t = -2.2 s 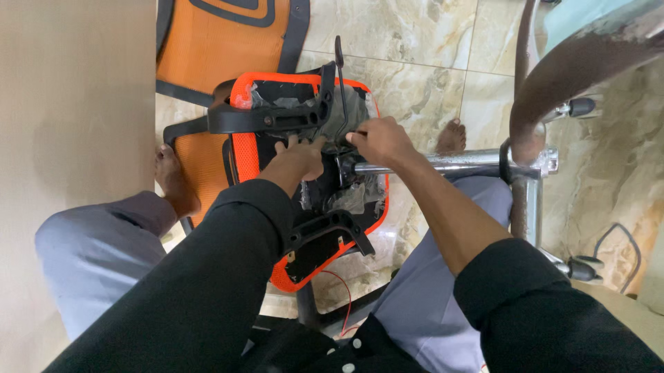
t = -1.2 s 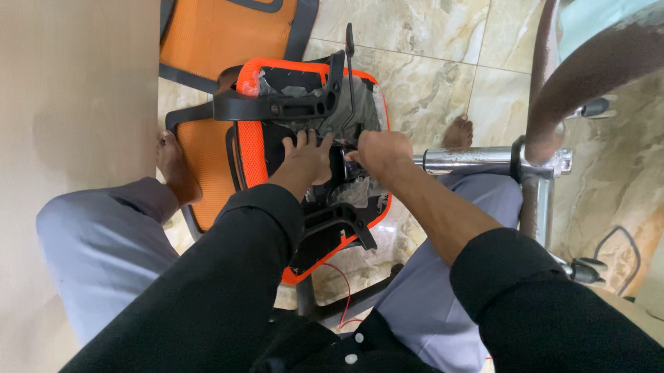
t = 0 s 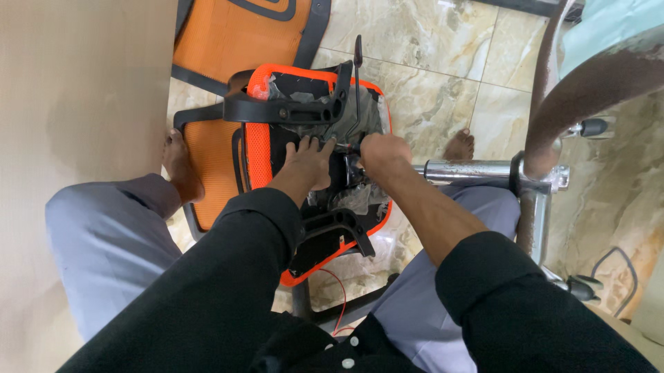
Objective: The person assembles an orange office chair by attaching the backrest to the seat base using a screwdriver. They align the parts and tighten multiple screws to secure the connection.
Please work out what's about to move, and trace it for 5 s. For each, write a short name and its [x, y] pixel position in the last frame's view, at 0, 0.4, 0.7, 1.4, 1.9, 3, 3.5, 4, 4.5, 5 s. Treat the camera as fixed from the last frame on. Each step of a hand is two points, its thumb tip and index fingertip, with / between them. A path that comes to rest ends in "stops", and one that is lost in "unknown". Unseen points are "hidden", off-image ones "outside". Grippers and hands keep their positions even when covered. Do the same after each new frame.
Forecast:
orange office chair: [276, 157] [275, 160] [275, 155] [273, 159] [306, 181] [338, 174] [374, 174] [418, 156] [419, 163] [414, 156]
black and red screwdriver: [355, 147] [355, 151] [359, 149] [352, 152] [354, 183] [372, 187] [413, 187] [499, 188] [505, 157] [459, 156]
left hand: [318, 177]/[331, 138] [318, 180]/[331, 139] [319, 177]/[331, 138] [316, 180]/[325, 142] [292, 196]/[295, 147] [337, 245]/[327, 217] [372, 237]/[360, 209] [431, 208]/[422, 191] [389, 233]/[397, 176] [374, 222]/[387, 161]
right hand: [362, 167]/[372, 156] [353, 172]/[371, 162] [360, 163]/[377, 152] [360, 173]/[371, 164] [352, 208]/[380, 214] [348, 219]/[360, 219] [375, 216]/[388, 215] [435, 193]/[456, 192] [437, 173]/[457, 174] [406, 189]/[424, 181]

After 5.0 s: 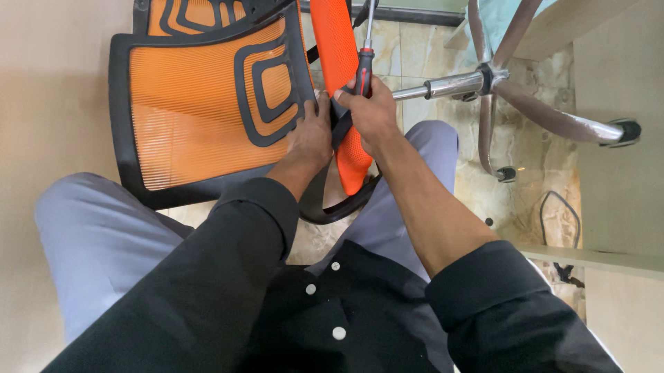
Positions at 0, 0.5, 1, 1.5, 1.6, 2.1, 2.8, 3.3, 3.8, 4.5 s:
orange office chair: [338, 73] [342, 90] [346, 94] [341, 91] [341, 91] [329, 94] [323, 97] [327, 90] [339, 78] [345, 111]
black and red screwdriver: [366, 55] [347, 95] [351, 107] [322, 123] [317, 124] [342, 107] [363, 74] [391, 65] [398, 65] [392, 123]
left hand: [325, 148]/[323, 91] [346, 129]/[341, 114] [340, 139]/[338, 112] [268, 185]/[271, 153] [250, 203]/[237, 176] [249, 167]/[242, 172] [255, 139]/[278, 149] [234, 131]/[258, 148] [252, 133]/[269, 142] [321, 148]/[311, 121]
right hand: [338, 95]/[349, 86] [340, 131]/[350, 111] [353, 145]/[362, 132] [319, 158]/[341, 160] [310, 154]/[320, 156] [320, 132]/[330, 133] [330, 99]/[344, 103] [352, 80]/[368, 88] [354, 87]/[367, 94] [352, 145]/[366, 150]

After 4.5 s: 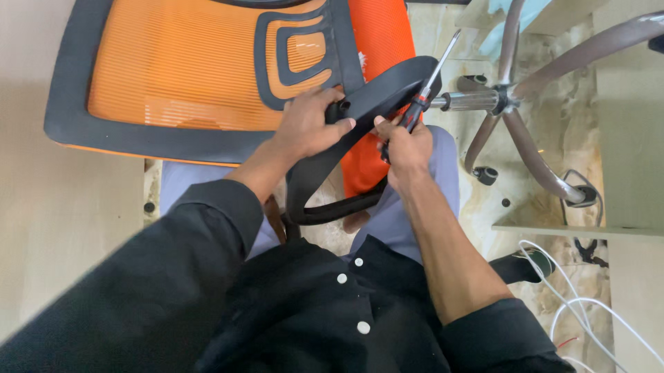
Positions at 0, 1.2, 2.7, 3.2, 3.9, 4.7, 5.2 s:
orange office chair: [373, 88] [352, 109] [335, 125] [324, 119] [332, 128] [332, 124] [332, 120]
black and red screwdriver: [420, 100] [347, 63] [299, 76] [299, 68] [298, 84] [319, 92] [317, 93]
left hand: [350, 125]/[339, 98] [312, 129]/[322, 107] [292, 130]/[293, 122] [299, 149]/[284, 99] [307, 136]/[298, 124] [300, 139]/[292, 128] [305, 141]/[293, 129]
right hand: [379, 123]/[393, 128] [343, 38]/outside [295, 43]/[311, 10] [296, 45]/[312, 10] [281, 58]/[304, 30] [314, 74]/[326, 42] [316, 70]/[324, 50]

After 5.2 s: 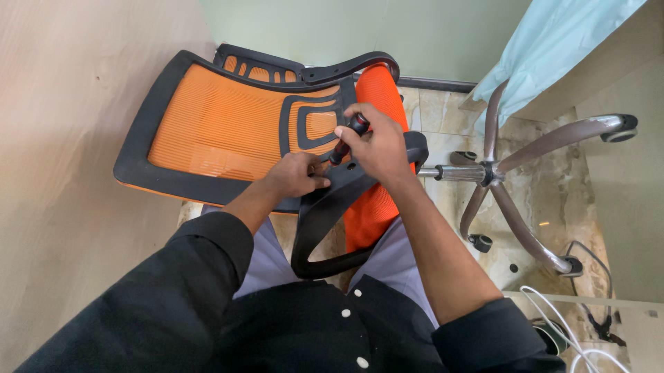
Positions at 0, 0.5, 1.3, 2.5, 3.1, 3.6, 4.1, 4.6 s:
left hand: [326, 186]/[316, 177] [333, 175]/[328, 170] [327, 182]/[322, 174] stops

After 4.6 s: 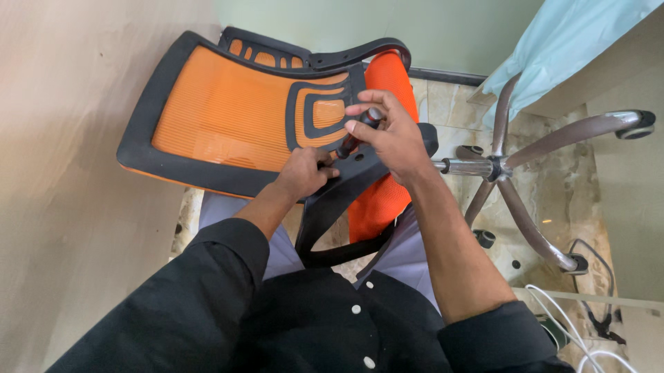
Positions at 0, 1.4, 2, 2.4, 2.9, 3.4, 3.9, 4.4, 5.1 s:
right hand: [355, 125]/[363, 102] [349, 119]/[364, 119] [348, 121]/[368, 121] [349, 127]/[368, 115] [348, 123]/[371, 115] [349, 123]/[364, 115] [351, 125]/[364, 114] [345, 127]/[350, 103] [355, 126]/[363, 103]

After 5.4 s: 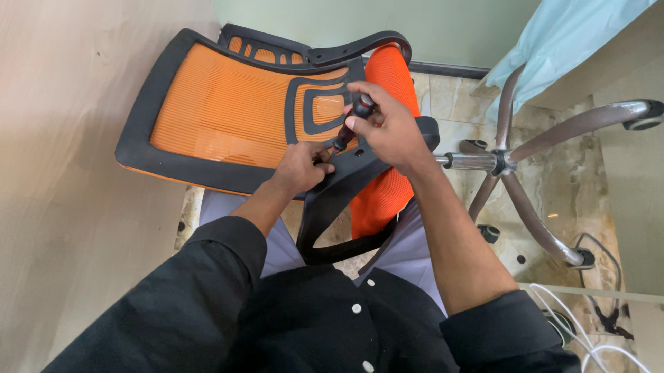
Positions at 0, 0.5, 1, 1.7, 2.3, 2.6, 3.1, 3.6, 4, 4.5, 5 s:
right hand: [346, 120]/[349, 92] [342, 121]/[361, 107] [349, 117]/[370, 107] [344, 127]/[356, 115] [347, 129]/[343, 111] [342, 121]/[359, 115] [345, 126]/[347, 108] [349, 127]/[345, 99] stops

